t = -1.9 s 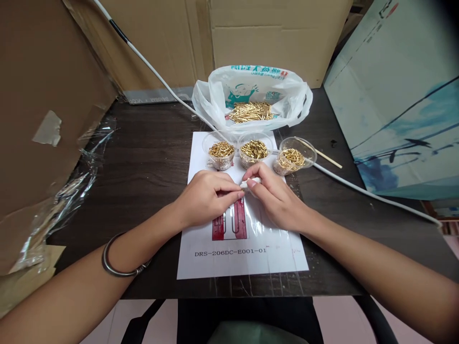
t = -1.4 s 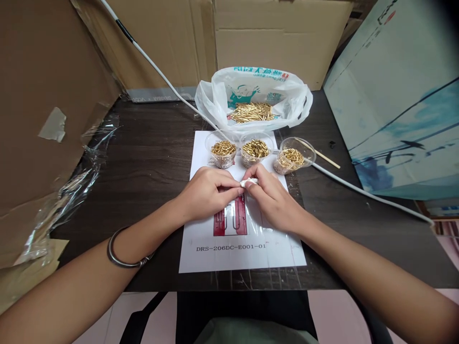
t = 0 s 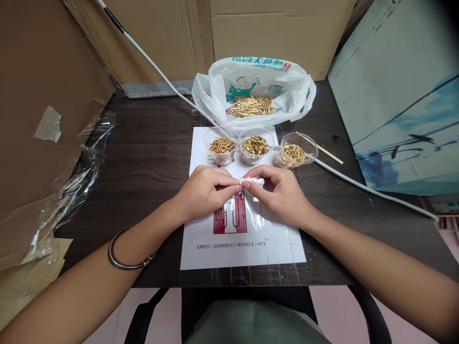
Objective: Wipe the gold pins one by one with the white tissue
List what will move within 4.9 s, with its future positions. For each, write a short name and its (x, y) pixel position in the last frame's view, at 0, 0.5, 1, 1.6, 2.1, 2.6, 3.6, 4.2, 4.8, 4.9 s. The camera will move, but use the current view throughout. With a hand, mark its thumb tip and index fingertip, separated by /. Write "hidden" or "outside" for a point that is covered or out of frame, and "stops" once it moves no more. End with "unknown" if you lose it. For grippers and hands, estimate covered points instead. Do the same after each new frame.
left hand: (242, 187)/(237, 198) (241, 187)/(238, 198) (242, 188)/(243, 194) (243, 190)/(244, 193) (241, 191)/(243, 194) (243, 190)/(244, 195) (241, 189)/(236, 202) (241, 191)/(242, 195) (244, 190)/(245, 194) (244, 190)/(246, 194)

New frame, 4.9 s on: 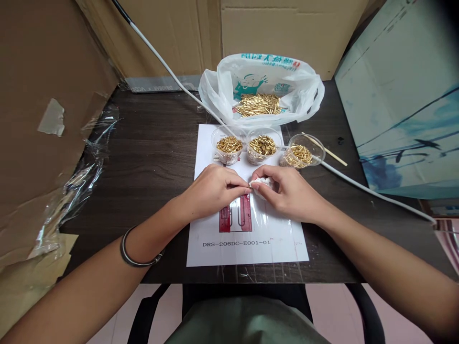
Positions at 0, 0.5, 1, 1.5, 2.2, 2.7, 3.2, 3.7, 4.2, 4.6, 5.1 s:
white tissue: (261, 182) (257, 181) (256, 182) (257, 180) (254, 183) (267, 175) (272, 192) (269, 192) (267, 192) stops
left hand: (251, 189)/(252, 193) (251, 189)/(252, 193) (250, 188)/(250, 194) (251, 188)/(249, 194) (251, 188)/(251, 193) (247, 190)/(248, 192) (244, 185)/(247, 191) (242, 182)/(243, 187) (243, 183)/(245, 188) (243, 183)/(244, 189) (245, 190)/(244, 193)
right hand: (254, 185)/(253, 186) (257, 185)/(254, 188) (256, 185)/(252, 186) (255, 184)/(253, 187) (255, 186)/(253, 189) (262, 178)/(260, 179) (253, 189)/(249, 187) (255, 193)/(253, 193) (253, 191)/(255, 194) (252, 185)/(259, 193) (253, 188)/(254, 195)

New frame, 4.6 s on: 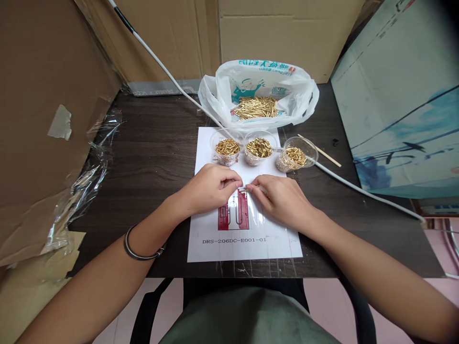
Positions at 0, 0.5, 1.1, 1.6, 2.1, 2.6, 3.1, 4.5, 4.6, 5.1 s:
white tissue: (262, 192) (261, 191) (260, 191) (262, 193) (262, 194) (266, 189) (279, 187) (285, 188) stops
gold pin: (243, 189) (245, 192) (242, 192) (242, 192) (242, 191) (246, 187) (252, 183) (255, 180) stops
left hand: (240, 184)/(242, 189) (242, 190)/(242, 193) (240, 182)/(239, 187) (239, 183)/(239, 188) (238, 187)/(241, 192) (239, 186)/(244, 188) (249, 186)/(248, 185) (250, 183)/(252, 185) stops
right hand: (250, 186)/(256, 193) (250, 189)/(252, 196) (248, 190)/(246, 193) (249, 192)/(245, 193) (254, 195)/(245, 192) (251, 189)/(248, 187) (257, 186)/(256, 183) (261, 185)/(259, 185) (261, 185)/(258, 184) (263, 184)/(261, 182)

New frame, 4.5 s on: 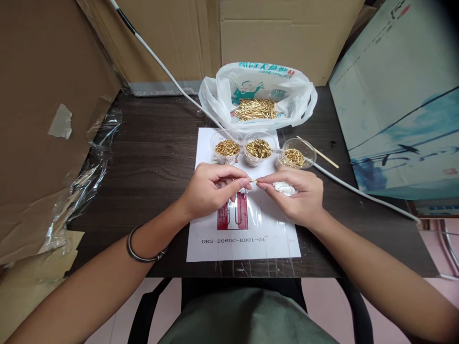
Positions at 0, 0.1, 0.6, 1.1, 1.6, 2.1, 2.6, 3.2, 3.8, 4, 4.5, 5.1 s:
white tissue: (284, 188) (284, 188) (286, 186) (284, 186) (279, 187) (281, 190) (281, 186) (264, 102) (232, 131) (233, 134) (274, 143) (267, 180)
gold pin: (254, 181) (254, 181) (255, 178) (254, 178) (252, 181) (254, 181) (251, 178) (253, 109) hidden hidden hidden hidden
gold pin: hidden hidden hidden hidden hidden hidden hidden hidden hidden (225, 146) (249, 149) (248, 179)
left hand: (249, 183)/(251, 185) (249, 182)/(250, 185) (249, 180)/(249, 184) (249, 181)/(248, 182) (246, 183)/(248, 186) (250, 186)/(249, 184) (245, 178)/(246, 183) (245, 189)/(230, 201) (250, 195)/(239, 201) (248, 194)/(238, 201) (246, 180)/(243, 183) (249, 183)/(255, 181)
right hand: (260, 186)/(259, 185) (260, 185)/(257, 185) (262, 184)/(260, 183) (262, 183)/(260, 182) (259, 185)/(259, 185) (260, 187)/(256, 183) (264, 183)/(260, 183) (257, 110)/(256, 109) (232, 143)/(226, 145) (234, 143)/(229, 147) (255, 149)/(251, 151) (261, 182)/(254, 181)

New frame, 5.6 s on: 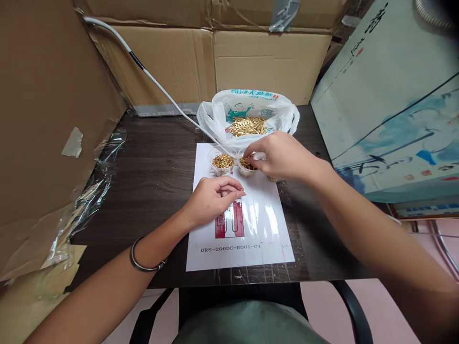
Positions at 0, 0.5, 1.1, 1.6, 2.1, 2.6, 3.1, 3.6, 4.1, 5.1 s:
white tissue: (259, 156) (256, 154) (265, 191) (262, 192) (260, 195) stops
gold pin: hidden (243, 160) (245, 189) (242, 189) (240, 195) stops
left hand: (245, 195)/(243, 194) (242, 196)/(241, 196) (235, 195)/(237, 196) (237, 196)/(240, 198) (238, 198)/(239, 198) stops
right hand: (254, 159)/(247, 160) (251, 157)/(245, 158) (249, 190)/(247, 191) (247, 190)/(244, 191) (244, 196)/(241, 198) stops

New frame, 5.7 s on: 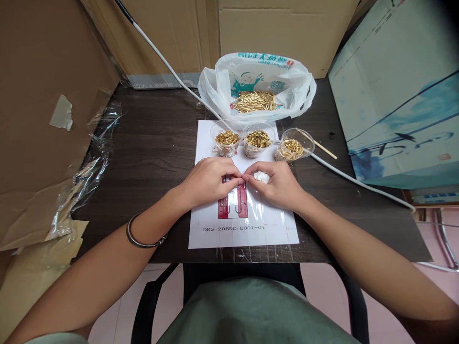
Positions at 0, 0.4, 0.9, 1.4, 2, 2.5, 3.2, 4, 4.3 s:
white tissue: (261, 177) (254, 172) (253, 175) (253, 176) (251, 180) (251, 175) stops
right hand: (245, 178)/(244, 180) (253, 172)/(251, 171) (247, 176)/(244, 177) (245, 178)/(245, 179) (246, 177)/(245, 180) (245, 177)/(245, 176) (246, 177)/(244, 175) (246, 176)/(244, 178) (245, 177)/(245, 179)

